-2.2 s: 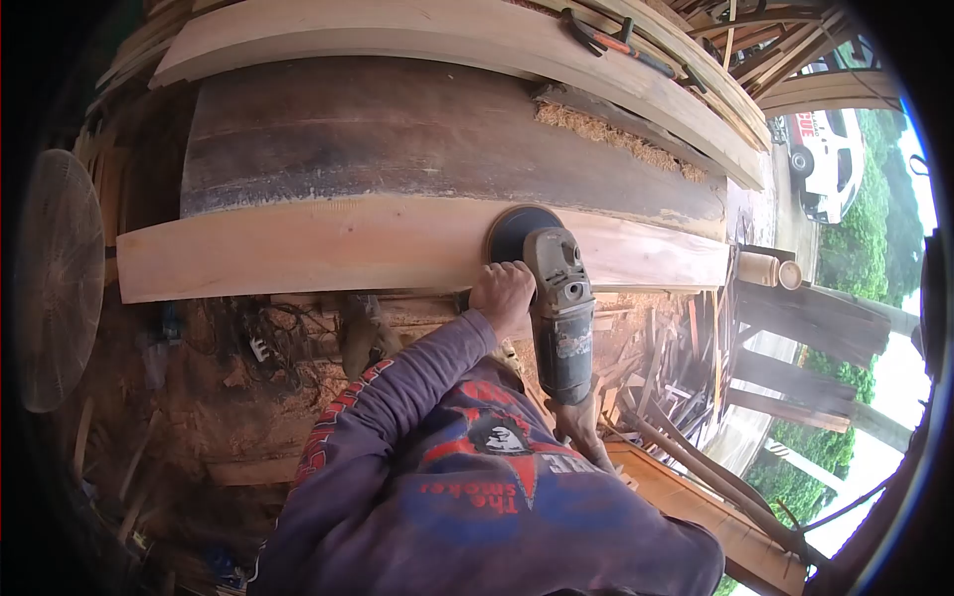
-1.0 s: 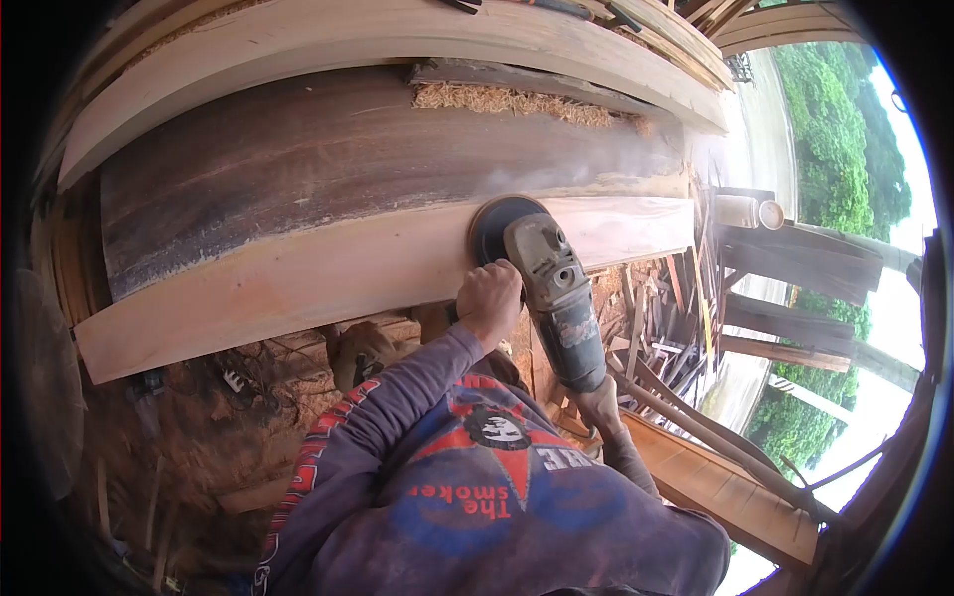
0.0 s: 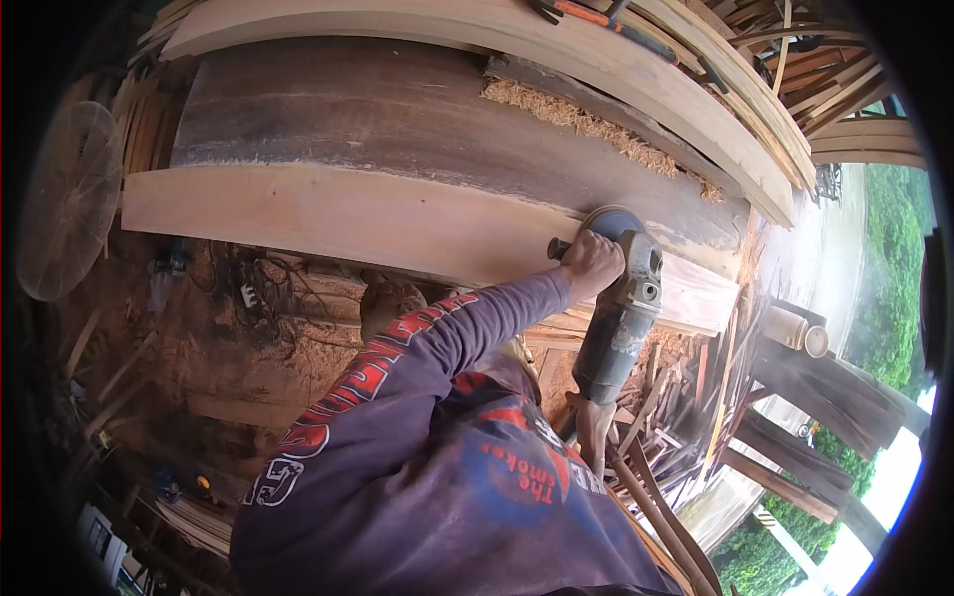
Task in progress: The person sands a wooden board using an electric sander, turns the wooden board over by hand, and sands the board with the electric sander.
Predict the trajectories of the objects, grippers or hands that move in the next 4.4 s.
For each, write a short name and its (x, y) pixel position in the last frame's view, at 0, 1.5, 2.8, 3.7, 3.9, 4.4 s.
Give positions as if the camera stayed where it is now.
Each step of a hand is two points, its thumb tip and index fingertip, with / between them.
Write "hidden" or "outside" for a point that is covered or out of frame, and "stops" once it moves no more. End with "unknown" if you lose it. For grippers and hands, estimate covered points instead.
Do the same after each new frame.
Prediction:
left hand: (604, 261)/(599, 257) (174, 224)/(167, 220) (410, 247)/(406, 239) (161, 216)/(154, 211) (141, 213)/(136, 210) (125, 214)/(122, 212)
right hand: (573, 395)/(578, 395) (239, 265)/(260, 251) (464, 411)/(479, 416) (197, 274)/(214, 271) (182, 254)/(196, 247) (156, 227)/(169, 215)

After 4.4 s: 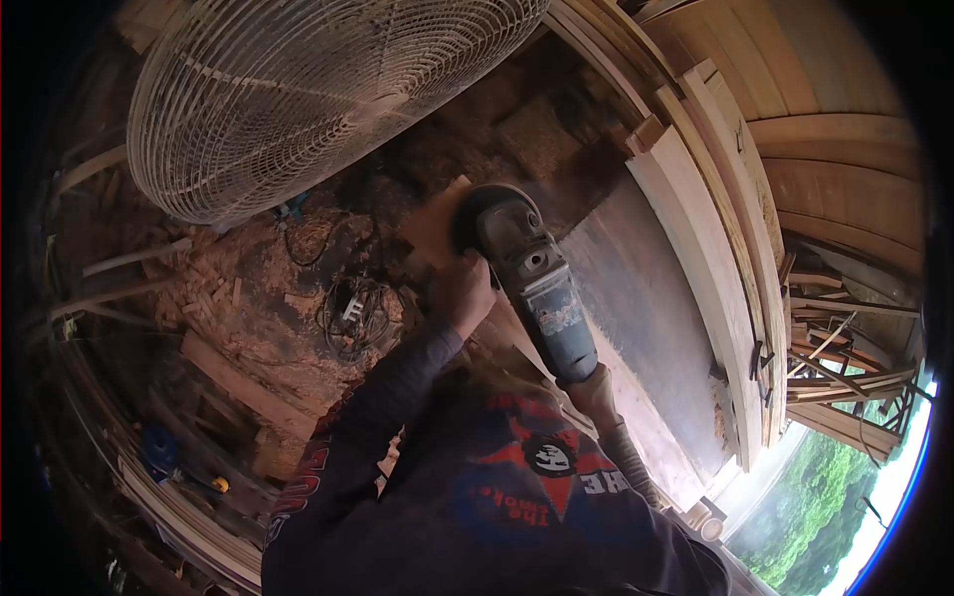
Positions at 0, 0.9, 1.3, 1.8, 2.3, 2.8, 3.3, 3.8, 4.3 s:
left hand: (483, 280)/(475, 269) (471, 270)/(456, 259) (502, 333)/(491, 320) (565, 417)/(563, 405) (616, 430)/(618, 423) (588, 377)/(593, 367) (491, 277)/(488, 264) (451, 260)/(430, 244) (515, 353)/(510, 345)
right hand: (560, 376)/(571, 370) (555, 365)/(566, 357) (577, 416)/(588, 408) (595, 484)/(602, 478) (579, 505)/(581, 504) (549, 471)/(551, 471) (498, 403)/(502, 401) (478, 381)/(499, 372) (516, 462)/(525, 457)

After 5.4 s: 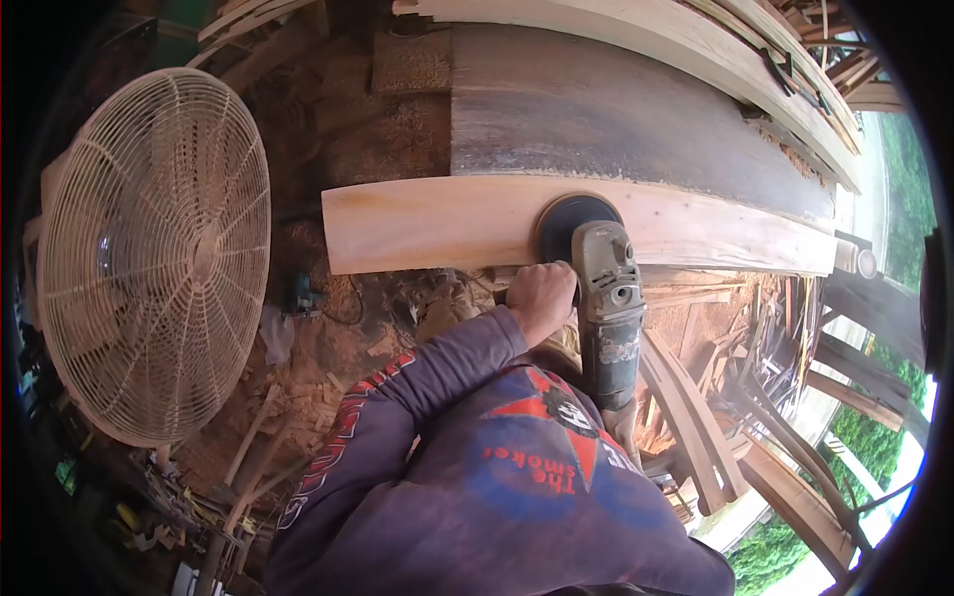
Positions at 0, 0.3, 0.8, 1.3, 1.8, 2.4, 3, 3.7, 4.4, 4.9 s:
left hand: (562, 294)/(558, 287) (446, 322)/(438, 316) (387, 325)/(372, 322) (378, 330)/(364, 328) (462, 348)/(452, 336) (541, 344)/(531, 331) (675, 312)/(671, 302) (761, 272)/(761, 269) (576, 283)/(574, 270) (444, 300)/(436, 292)
right hand: (601, 382)/(609, 373) (550, 371)/(560, 356) (513, 355)/(522, 333) (508, 353)/(517, 328) (579, 395)/(595, 375) (602, 414)/(610, 401) (670, 404)/(676, 393) (723, 370)/(724, 373) (589, 395)/(601, 385) (541, 385)/(557, 369)

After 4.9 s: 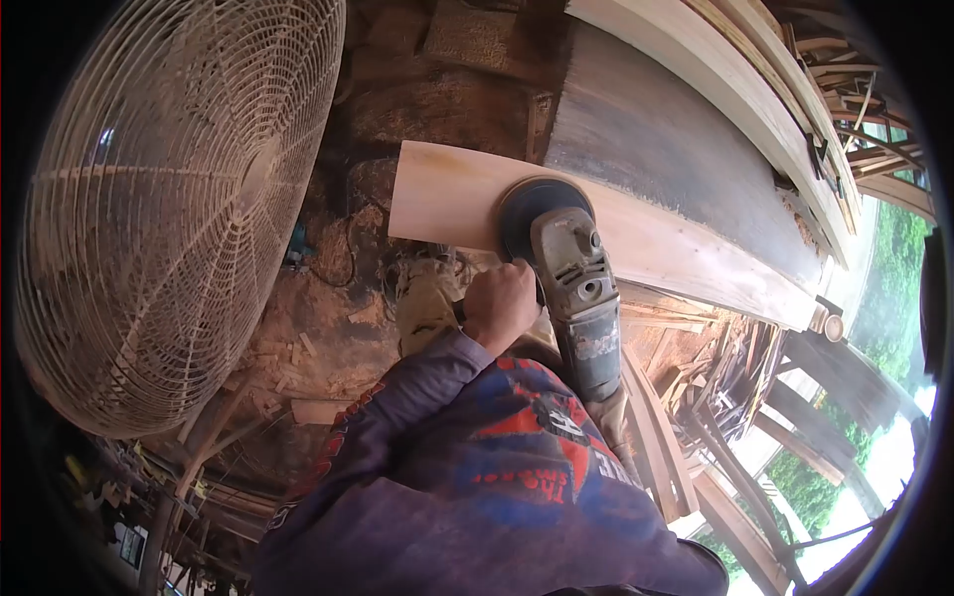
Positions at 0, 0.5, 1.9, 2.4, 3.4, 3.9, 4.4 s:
left hand: (524, 292)/(516, 282) (453, 285)/(438, 284) (728, 341)/(726, 331) (764, 340)/(761, 329) (761, 324)/(759, 313) (784, 343)/(784, 334) (800, 346)/(799, 335)
right hand: (583, 386)/(595, 373) (551, 364)/(573, 339) (708, 410)/(709, 404) (734, 407)/(733, 403) (738, 397)/(735, 392) (759, 396)/(757, 393) (775, 389)/(773, 388)

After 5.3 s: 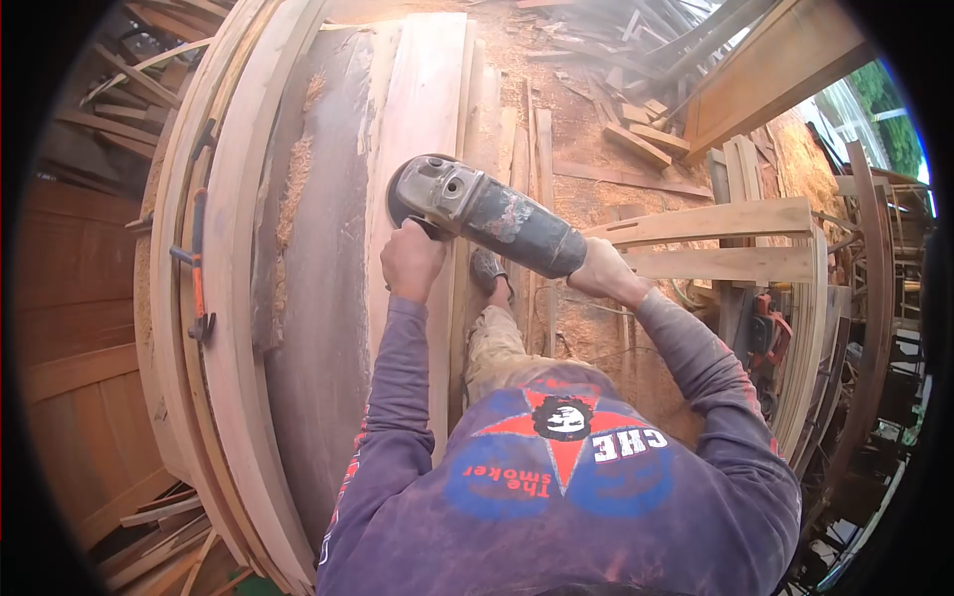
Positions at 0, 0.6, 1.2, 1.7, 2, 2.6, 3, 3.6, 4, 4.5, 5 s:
left hand: (441, 236)/(416, 239) (429, 367)/(415, 368) (474, 180)/(445, 185) (458, 73)/(444, 76) (458, 37)/(450, 39) (464, 13)/(449, 13) (461, 70)/(445, 71) (454, 213)/(437, 210) (446, 339)/(432, 336) (449, 301)/(435, 301) (469, 137)/(453, 139)
right hand: (569, 267)/(571, 263) (557, 366)/(552, 351) (593, 232)/(592, 224) (573, 125)/(578, 122) (572, 84)/(580, 85) (563, 50)/(571, 53) (579, 118)/(586, 120) (593, 262)/(598, 254) (591, 341)/(591, 334) (597, 304)/(596, 298) (600, 178)/(600, 173)

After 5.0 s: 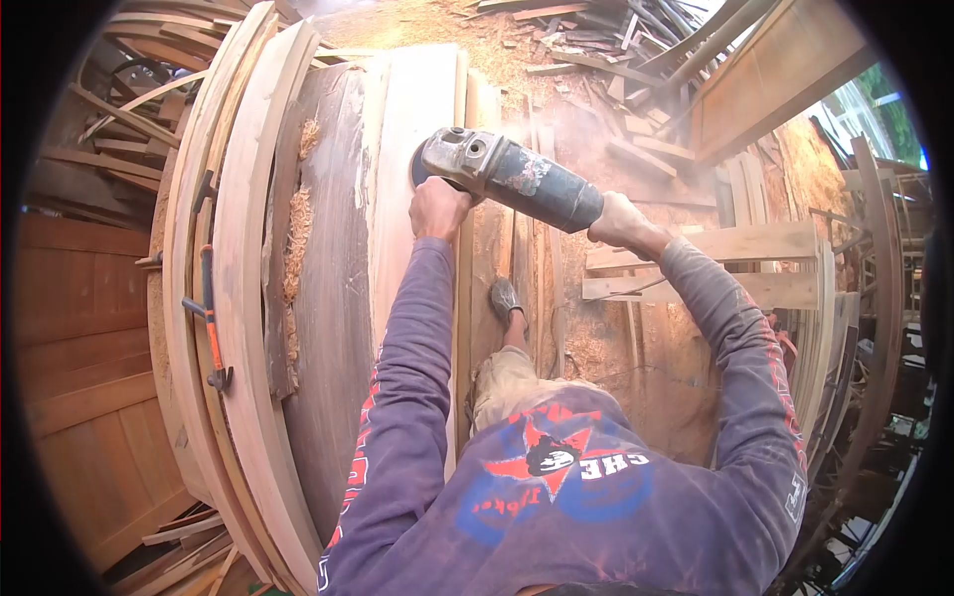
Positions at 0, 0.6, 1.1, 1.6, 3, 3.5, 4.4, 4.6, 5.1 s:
left hand: (461, 196)/(446, 197) (449, 69)/(437, 73) (418, 46)/(409, 50) (406, 115)/(397, 122) (452, 46)/(437, 54) (446, 142)/(428, 157) (474, 76)/(457, 86) (479, 56)/(458, 68) (430, 80)/(429, 82)
right hand: (595, 232)/(595, 224) (560, 105)/(568, 104) (526, 67)/(537, 67) (533, 110)/(529, 108) (554, 80)/(557, 74) (565, 162)/(561, 157) (580, 106)/(578, 101) (578, 92)/(577, 85) (542, 82)/(548, 82)

